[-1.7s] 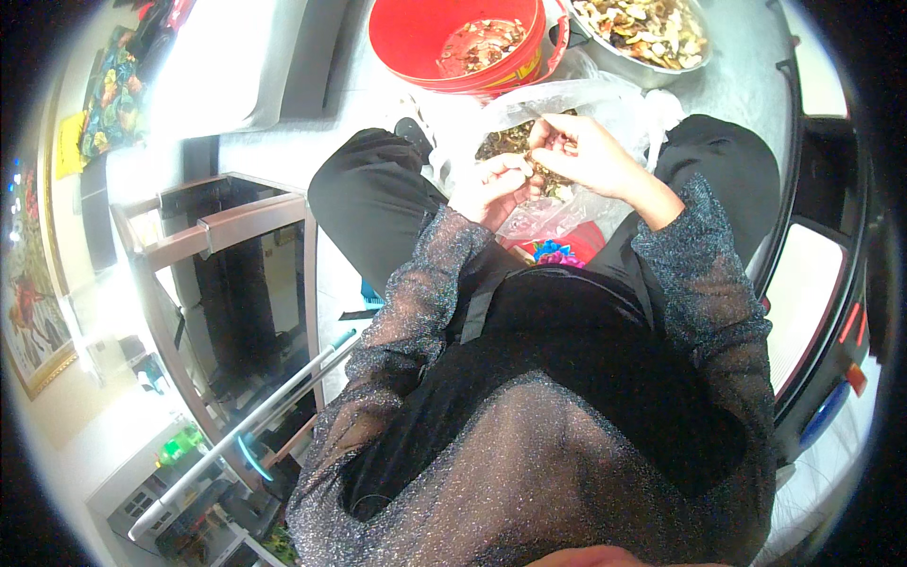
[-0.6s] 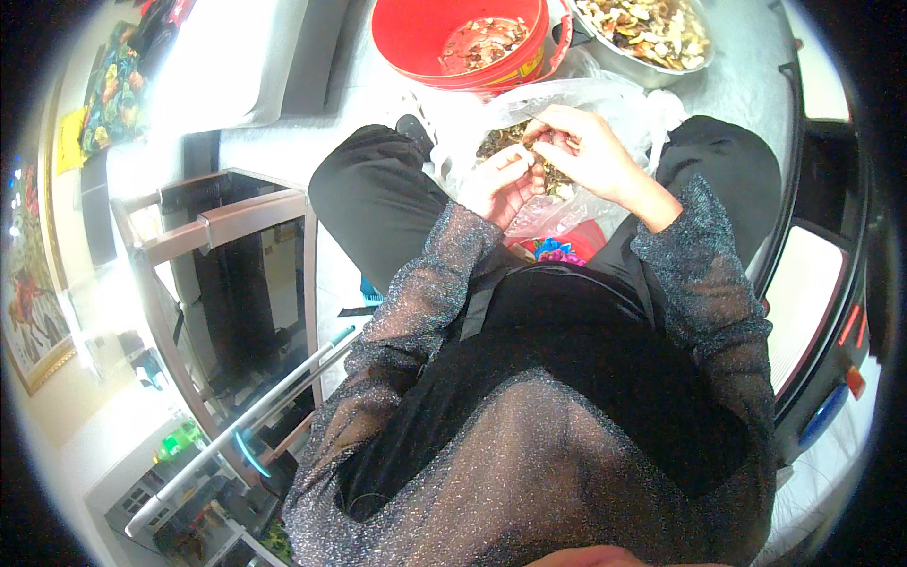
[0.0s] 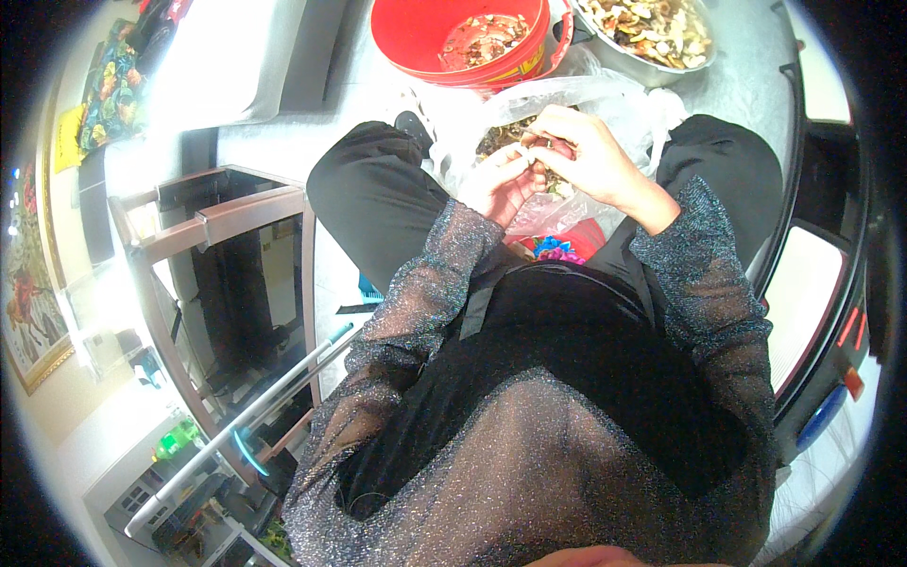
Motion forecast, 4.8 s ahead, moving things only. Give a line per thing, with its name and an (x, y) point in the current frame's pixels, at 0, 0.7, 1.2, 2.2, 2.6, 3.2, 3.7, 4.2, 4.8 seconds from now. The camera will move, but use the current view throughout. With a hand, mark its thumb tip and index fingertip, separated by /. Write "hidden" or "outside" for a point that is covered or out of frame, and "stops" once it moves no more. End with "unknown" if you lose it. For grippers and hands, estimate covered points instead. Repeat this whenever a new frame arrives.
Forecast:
small paring knife: (547, 140) (546, 144) (550, 145) (561, 128) (555, 143) (562, 126) (559, 133) (573, 131) (573, 132)
left hand: (523, 156)/(535, 146) (518, 157)/(532, 151) (518, 160)/(533, 151) (535, 172)/(527, 156) (532, 172)/(525, 156) (534, 173)/(526, 152) (530, 171)/(523, 148) (528, 159)/(528, 141) (518, 158)/(527, 149)
right hand: (537, 154)/(523, 132) (539, 153)/(536, 141) (543, 151)/(537, 143) (551, 147)/(551, 138) (546, 162)/(543, 155) (551, 143)/(547, 140) (543, 162)/(542, 161) (549, 151)/(545, 146) (553, 149)/(544, 141)

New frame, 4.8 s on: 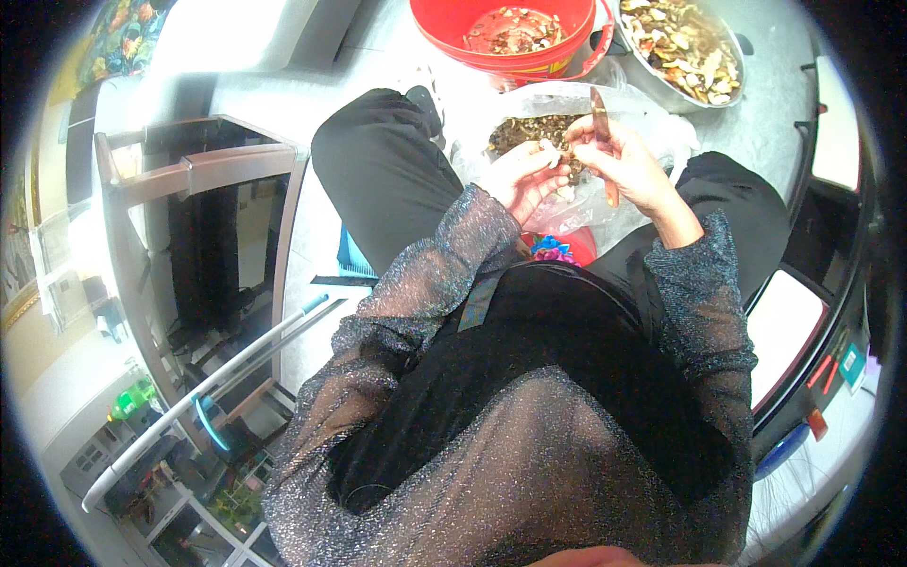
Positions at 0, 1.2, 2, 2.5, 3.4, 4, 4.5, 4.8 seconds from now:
small paring knife: (604, 139) (592, 156) (595, 153) (578, 140) (571, 160) (573, 174) stops
small pale peel piece: (550, 152) (544, 153) (551, 154) (555, 158) (556, 169) (554, 168) (556, 175) (557, 177)
left hand: (544, 152)/(553, 146) (532, 150)/(546, 145) (539, 151)/(554, 151) (545, 153)/(560, 151) (547, 164)/(555, 156) (544, 170)/(551, 161) (544, 170)/(557, 168) (546, 171)/(560, 168)
right hand: (581, 152)/(571, 141) (573, 160)/(572, 149) (576, 149)/(573, 142) (562, 160)/(559, 150) (576, 164)/(571, 155) (581, 175)/(577, 165) stops

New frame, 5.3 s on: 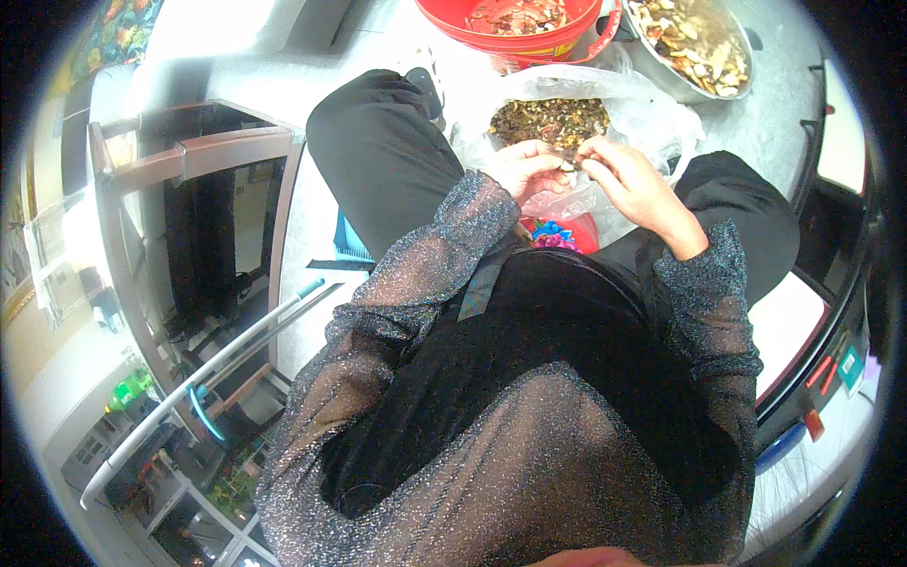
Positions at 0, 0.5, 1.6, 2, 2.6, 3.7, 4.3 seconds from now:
small pale peel piece: (565, 164) (566, 162) (562, 151) (561, 153) (557, 149) stops
left hand: (556, 156)/(562, 155) (557, 157)/(564, 156) (561, 165)/(562, 156) (563, 161)/(563, 155) (558, 160)/(556, 149) (554, 160)/(547, 144) (557, 155)/(556, 141)
right hand: (589, 163)/(587, 159) (589, 159)/(589, 155) (588, 164)/(586, 156) (594, 156)/(594, 153) (589, 164)/(588, 155) (589, 161)/(590, 157) (599, 148)/(589, 149)

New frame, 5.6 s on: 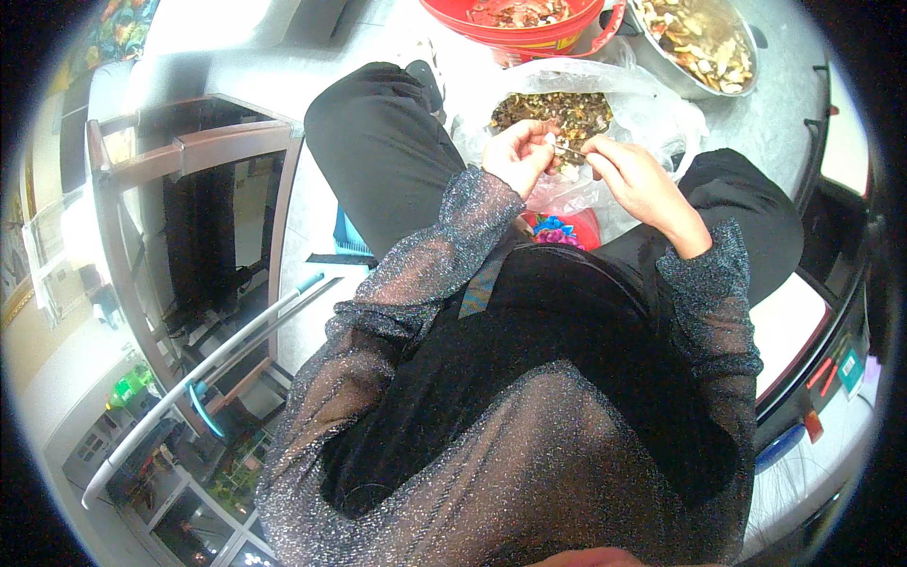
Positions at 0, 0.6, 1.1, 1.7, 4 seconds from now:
small paring knife: (584, 156) (590, 153) (600, 157) (604, 132) (591, 147)
small pale peel piece: (550, 140) (551, 143) (566, 139) (575, 150) (553, 131)
left hand: (552, 146)/(555, 132) (554, 147)/(556, 136) (560, 152)/(570, 144) (567, 161)/(577, 153) (543, 134)/(551, 124)
right hand: (593, 159)/(591, 155) (599, 151)/(599, 159) (601, 138)/(591, 156) (587, 141)/(591, 127) (606, 160)/(598, 147)

